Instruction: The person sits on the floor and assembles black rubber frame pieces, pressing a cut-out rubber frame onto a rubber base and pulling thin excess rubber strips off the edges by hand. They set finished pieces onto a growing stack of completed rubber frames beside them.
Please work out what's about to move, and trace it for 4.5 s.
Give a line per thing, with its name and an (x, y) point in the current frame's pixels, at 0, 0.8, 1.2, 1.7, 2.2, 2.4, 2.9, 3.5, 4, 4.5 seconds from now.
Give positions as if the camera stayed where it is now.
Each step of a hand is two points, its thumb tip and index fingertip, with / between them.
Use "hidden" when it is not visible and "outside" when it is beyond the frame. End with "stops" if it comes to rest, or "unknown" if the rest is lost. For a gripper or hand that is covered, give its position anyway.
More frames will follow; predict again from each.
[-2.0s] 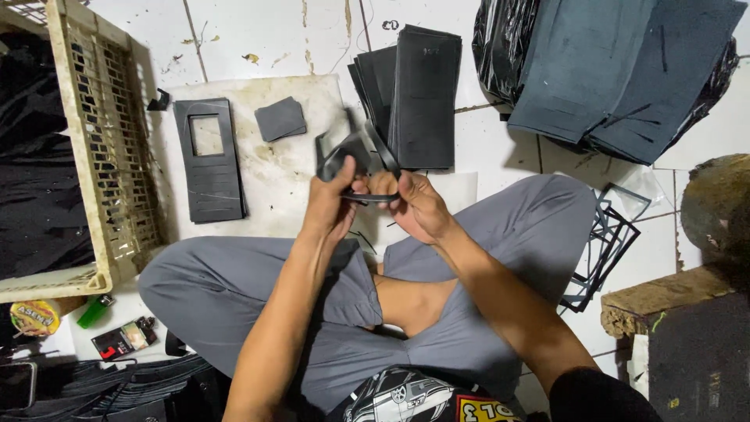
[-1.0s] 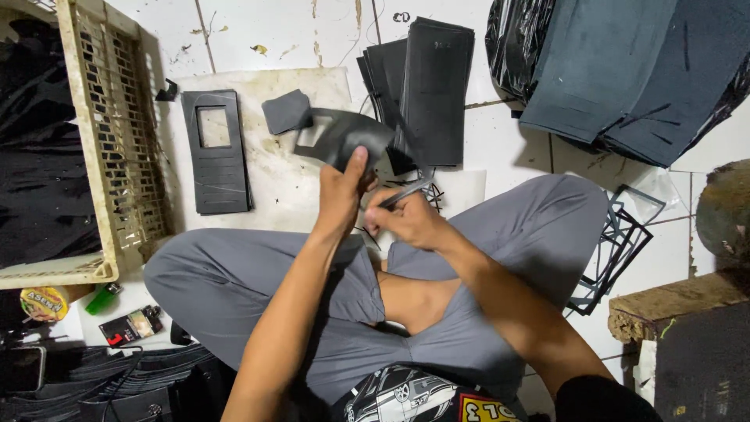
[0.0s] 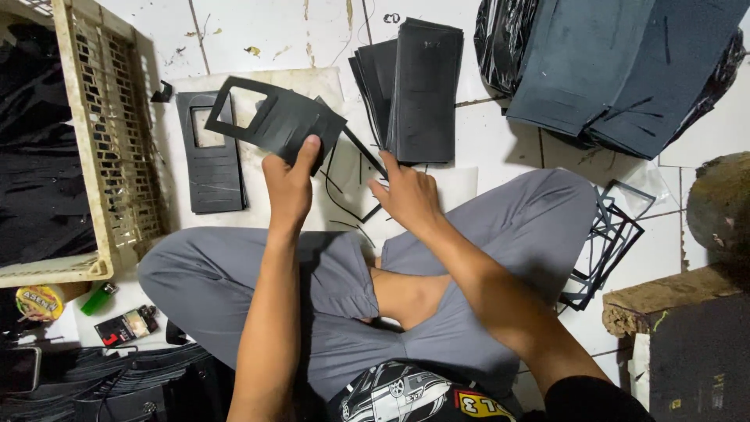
black rubber panel with window and slots: (279, 121) (332, 161) (410, 205) (496, 257) (413, 206) (366, 156) (363, 159) (340, 140) (340, 147) (372, 151)
thin black rubber border trim: (359, 170) (491, 165) (672, 262) (609, 246) stops
left hand: (318, 137)/(321, 155) (357, 172)/(352, 185) (428, 228)/(422, 221) (507, 284)/(503, 275) (415, 253)/(397, 252) (337, 178)/(344, 170) (343, 164)/(351, 166) (315, 152)/(326, 161) (313, 151)/(325, 162) (353, 163)/(365, 158)
right hand: (375, 185)/(383, 155) (538, 221)/(532, 209) (730, 349)/(730, 337) (645, 330)/(656, 324) (435, 218)/(432, 202) (394, 183)/(397, 167) (377, 161)/(404, 118) (432, 133)/(425, 134) (430, 160)/(424, 154) (394, 168)/(403, 127)

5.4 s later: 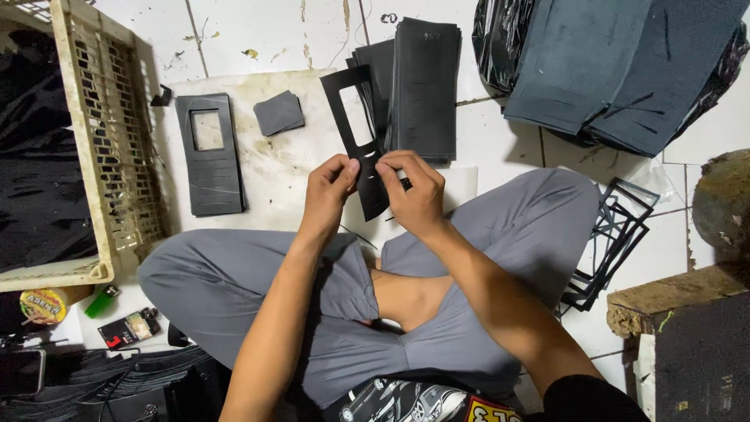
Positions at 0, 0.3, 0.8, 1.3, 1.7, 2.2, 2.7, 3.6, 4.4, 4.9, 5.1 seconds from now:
black rubber panel with window and slots: (361, 145) (356, 151) (342, 148) (354, 154) (344, 160) (352, 162) (354, 160) (354, 166) (343, 155) (350, 155) (356, 158)
left hand: (358, 162)/(362, 175) (371, 169)/(375, 180) (350, 154)/(357, 176) (367, 164)/(362, 174) (359, 170)/(357, 175) (368, 172)/(357, 182) (357, 159)/(359, 169) (348, 155)/(358, 182) (352, 170)/(356, 164) (358, 163)/(364, 158) (359, 166)/(359, 158)
right hand: (379, 161)/(381, 168) (376, 165)/(373, 168) (360, 179)/(365, 172) (367, 174)/(369, 172) (364, 184)/(366, 188) (371, 180)/(375, 188) (373, 170)/(373, 170) (357, 180)/(356, 176) (419, 144)/(413, 147) (383, 174)/(385, 146) (384, 169)/(395, 138)

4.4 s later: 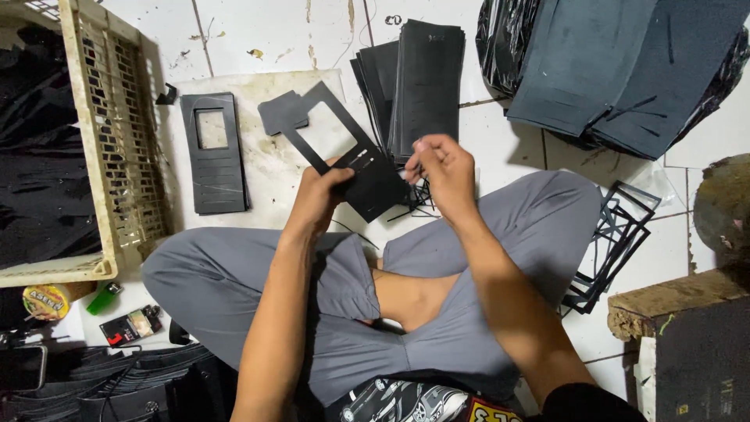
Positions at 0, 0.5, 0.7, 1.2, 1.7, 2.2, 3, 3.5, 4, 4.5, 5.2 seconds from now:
left hand: (356, 170)/(359, 164) (362, 163)/(367, 158) (363, 166)/(362, 158) (361, 166)/(361, 169) (357, 162)/(360, 165) (363, 166)/(366, 171) (373, 174)/(370, 179) (376, 168)/(366, 177) (373, 172)/(365, 185) (365, 163)/(360, 178) (362, 160)/(358, 170)
right hand: (422, 145)/(416, 147) (386, 174)/(388, 146) (387, 169)/(398, 138) (366, 176)/(374, 162) (400, 152)/(399, 162) (360, 183)/(380, 161) (383, 165)/(385, 174) (380, 176)/(379, 172) (372, 185)/(372, 189) (366, 183)/(372, 159) (418, 154)/(417, 154)

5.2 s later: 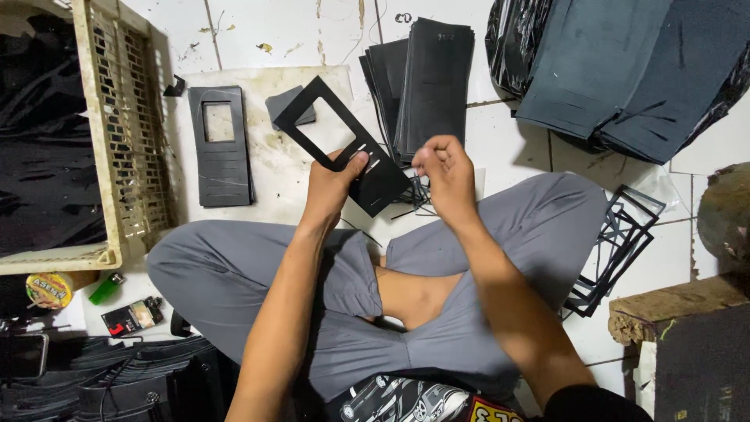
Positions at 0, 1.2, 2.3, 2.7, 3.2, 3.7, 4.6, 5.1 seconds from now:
left hand: (369, 156)/(365, 166) (374, 179)/(374, 165) (383, 173)/(372, 166) (373, 176)/(366, 174) (372, 165)/(367, 163) (372, 167)/(368, 167) (373, 170)/(363, 152) (372, 169)/(360, 149)
right hand: (425, 151)/(425, 152) (382, 185)/(378, 186) (383, 180)/(382, 176) (373, 188)/(374, 191) (382, 172)/(390, 148) (408, 156)/(406, 154) (393, 176)/(400, 155) (388, 167)/(390, 163)

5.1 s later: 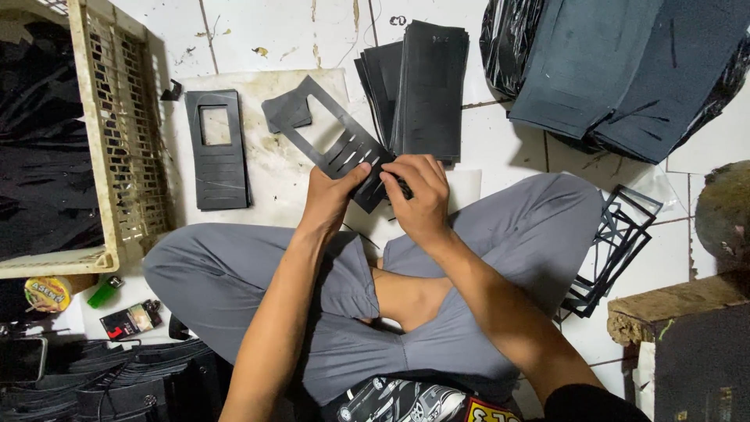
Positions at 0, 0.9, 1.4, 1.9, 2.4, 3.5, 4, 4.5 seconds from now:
black rubber panel with window and slots: (340, 148) (348, 150) (347, 150) (348, 153) (345, 153) (354, 139) (362, 136) (348, 139)
left hand: (367, 171)/(354, 151) (375, 172)/(358, 154) (374, 171)/(357, 154) (373, 173)/(364, 161) (370, 171)/(363, 167) (367, 167)/(354, 146) (373, 170)/(364, 154) (367, 167)/(356, 150)
right hand: (382, 168)/(383, 164) (378, 177)/(379, 174) (369, 185)/(376, 193) (373, 196)/(376, 197) (377, 194)/(373, 193) (386, 196)/(384, 177) (386, 186)/(379, 178) (361, 188)/(379, 165)

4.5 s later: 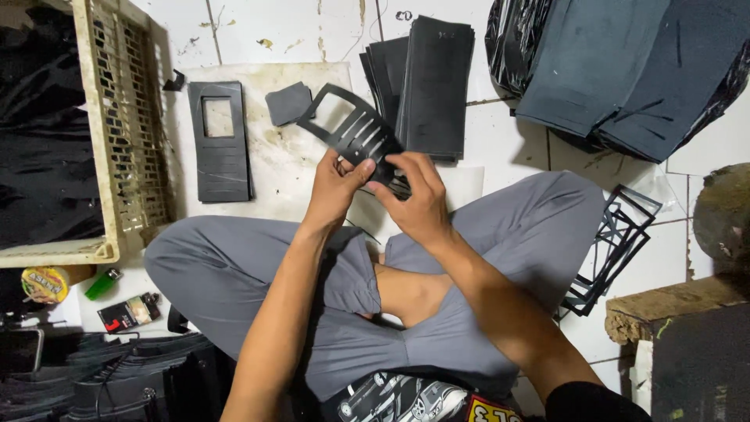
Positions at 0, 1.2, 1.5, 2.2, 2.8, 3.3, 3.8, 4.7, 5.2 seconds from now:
black rubber panel with window and slots: (355, 132) (348, 138) (357, 135) (363, 142) (364, 149) (363, 142) (358, 140) (366, 161) (370, 162)
left hand: (373, 161)/(362, 145) (366, 163)/(356, 157) (369, 159)/(367, 156) (375, 169)/(370, 183) (385, 170)/(378, 177) (380, 164)/(374, 173) (367, 160)/(367, 169) (382, 186)/(375, 186) (330, 203)/(332, 213)
right hand: (367, 182)/(386, 159) (373, 181)/(371, 179) (398, 167)/(402, 148) (380, 187)/(380, 190) (378, 181)/(378, 183) (381, 180)/(379, 175) (375, 175)/(373, 164) (429, 165)/(407, 179) (402, 154)/(400, 137)

